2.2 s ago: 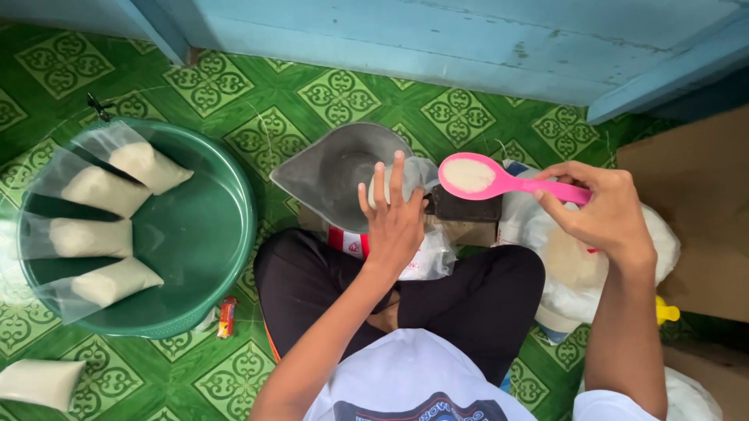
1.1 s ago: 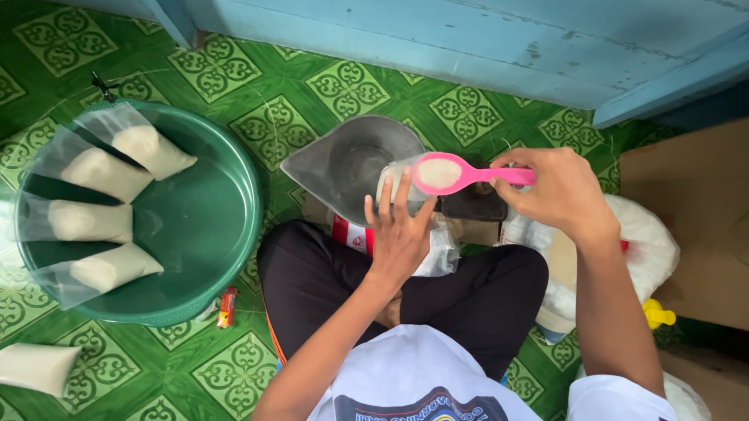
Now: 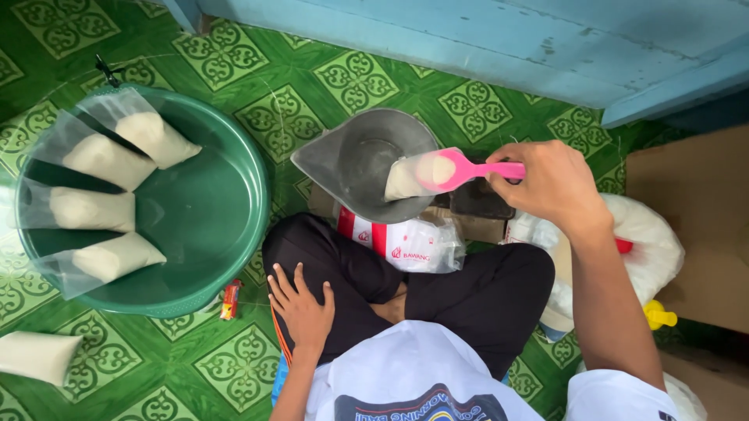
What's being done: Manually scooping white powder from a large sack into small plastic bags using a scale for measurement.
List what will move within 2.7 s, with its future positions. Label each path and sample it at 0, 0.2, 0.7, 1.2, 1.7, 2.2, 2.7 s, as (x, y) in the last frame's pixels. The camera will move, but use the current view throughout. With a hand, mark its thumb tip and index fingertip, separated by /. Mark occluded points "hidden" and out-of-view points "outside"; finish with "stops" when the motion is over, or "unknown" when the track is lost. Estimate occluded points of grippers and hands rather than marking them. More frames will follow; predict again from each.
pink plastic scoop: (463, 170) (462, 170) (460, 170) (461, 172) (463, 171) (458, 173) (447, 173)
right hand: (494, 175)/(493, 166) (493, 175)/(491, 165) (492, 176)/(489, 165) (491, 180)/(492, 170) (493, 178)/(491, 171) (485, 181)/(482, 170) (474, 186)/(470, 178)

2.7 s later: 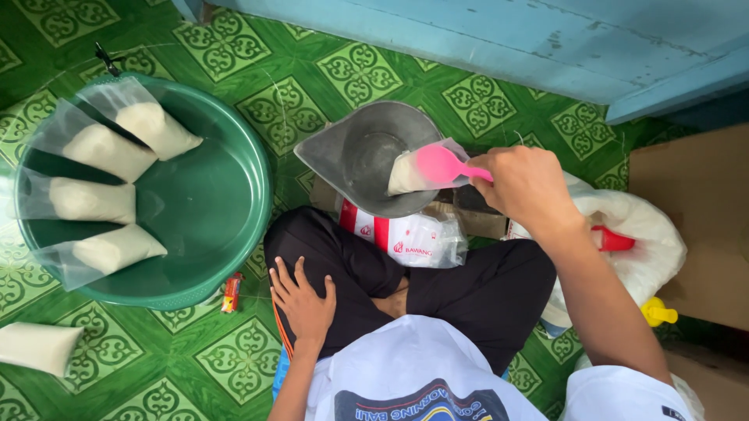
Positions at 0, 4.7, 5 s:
pink plastic scoop: (451, 167) (597, 268) (649, 267)
right hand: (478, 181)/(474, 173) (595, 292)/(597, 288) (659, 297)/(666, 290)

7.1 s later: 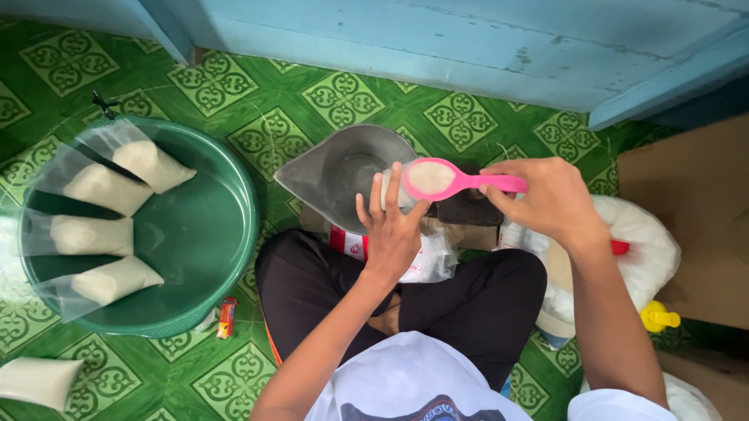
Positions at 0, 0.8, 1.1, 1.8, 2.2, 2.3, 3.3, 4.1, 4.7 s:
pink plastic scoop: (456, 180) (438, 181) (444, 183) (444, 186) (437, 183) (436, 183) (437, 184) (434, 186) (479, 189)
left hand: (418, 209)/(423, 210) (422, 206)/(417, 203) (418, 197)/(395, 193) (404, 171)/(400, 173) (358, 163)/(366, 155) (354, 168)/(363, 160) (359, 168)/(370, 169) (360, 171)/(371, 172) (360, 185)/(365, 169)
right hand: (489, 188)/(485, 173) (469, 189)/(465, 175) (475, 192)/(470, 178) (472, 195)/(469, 180) (467, 191)/(465, 178) (467, 190)/(463, 179) (464, 192)/(466, 182) (456, 197)/(456, 192) (514, 203)/(512, 191)

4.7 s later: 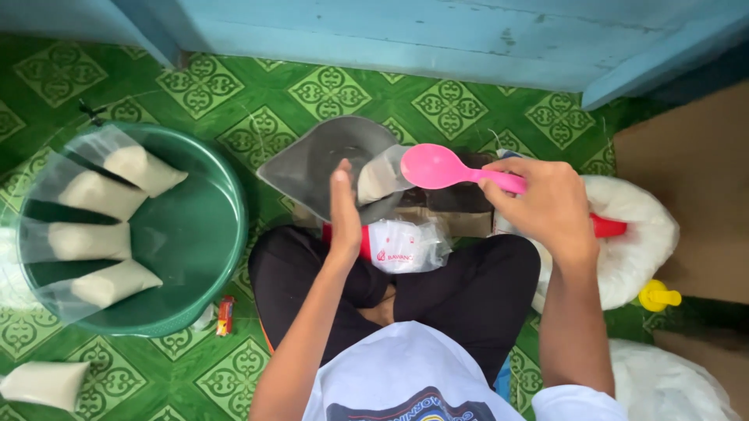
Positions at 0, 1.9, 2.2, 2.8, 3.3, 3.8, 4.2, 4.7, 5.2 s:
pink plastic scoop: (455, 172) (583, 221) (573, 237) (565, 245) (584, 258) (569, 261) (571, 261) (586, 261) (599, 257)
right hand: (490, 184)/(488, 172) (587, 244)/(581, 234) (592, 266)/(583, 251) (579, 272)/(572, 257) (590, 292)/(585, 280) (580, 286)/(574, 281) (583, 289)/(577, 283) (590, 287)/(589, 281) (607, 285)/(607, 279)

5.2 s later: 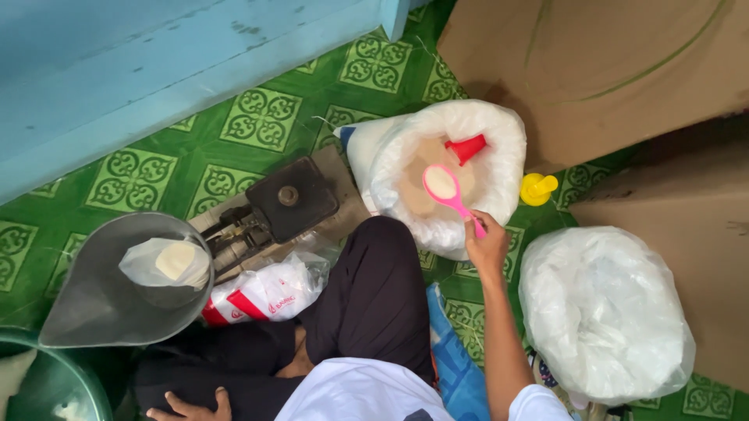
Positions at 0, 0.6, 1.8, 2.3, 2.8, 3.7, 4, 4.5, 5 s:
pink plastic scoop: (451, 196) (380, 193) (170, 255) (151, 263) (154, 264) (155, 262) (154, 264) (151, 266) (158, 263)
right hand: (469, 220)/(469, 213) (420, 206)/(416, 189) (200, 248)/(190, 230) (173, 255)/(171, 239) (175, 257)/(173, 241) (176, 256)/(178, 237) (175, 256)/(182, 243) (173, 259)/(183, 248) (181, 255)/(189, 241)

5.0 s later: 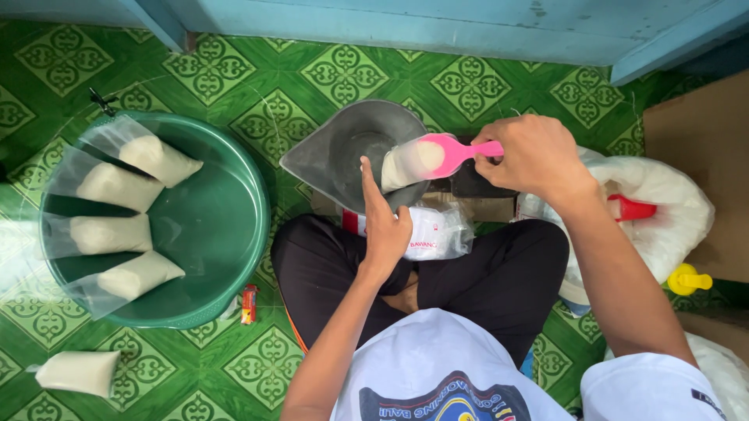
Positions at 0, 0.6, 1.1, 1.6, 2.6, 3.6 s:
pink plastic scoop: (451, 153) (449, 155) (445, 156) (437, 156) (470, 154) (633, 245)
left hand: (396, 212)/(364, 160) (397, 211)/(367, 159) (397, 213)/(368, 160) (397, 211)/(368, 160) (395, 223)/(368, 168) (330, 296)/(311, 269)
right hand: (484, 158)/(489, 150) (479, 159)/(487, 152) (470, 161)/(472, 152) (464, 166)/(471, 163) (501, 163)/(503, 153) (633, 272)/(629, 265)

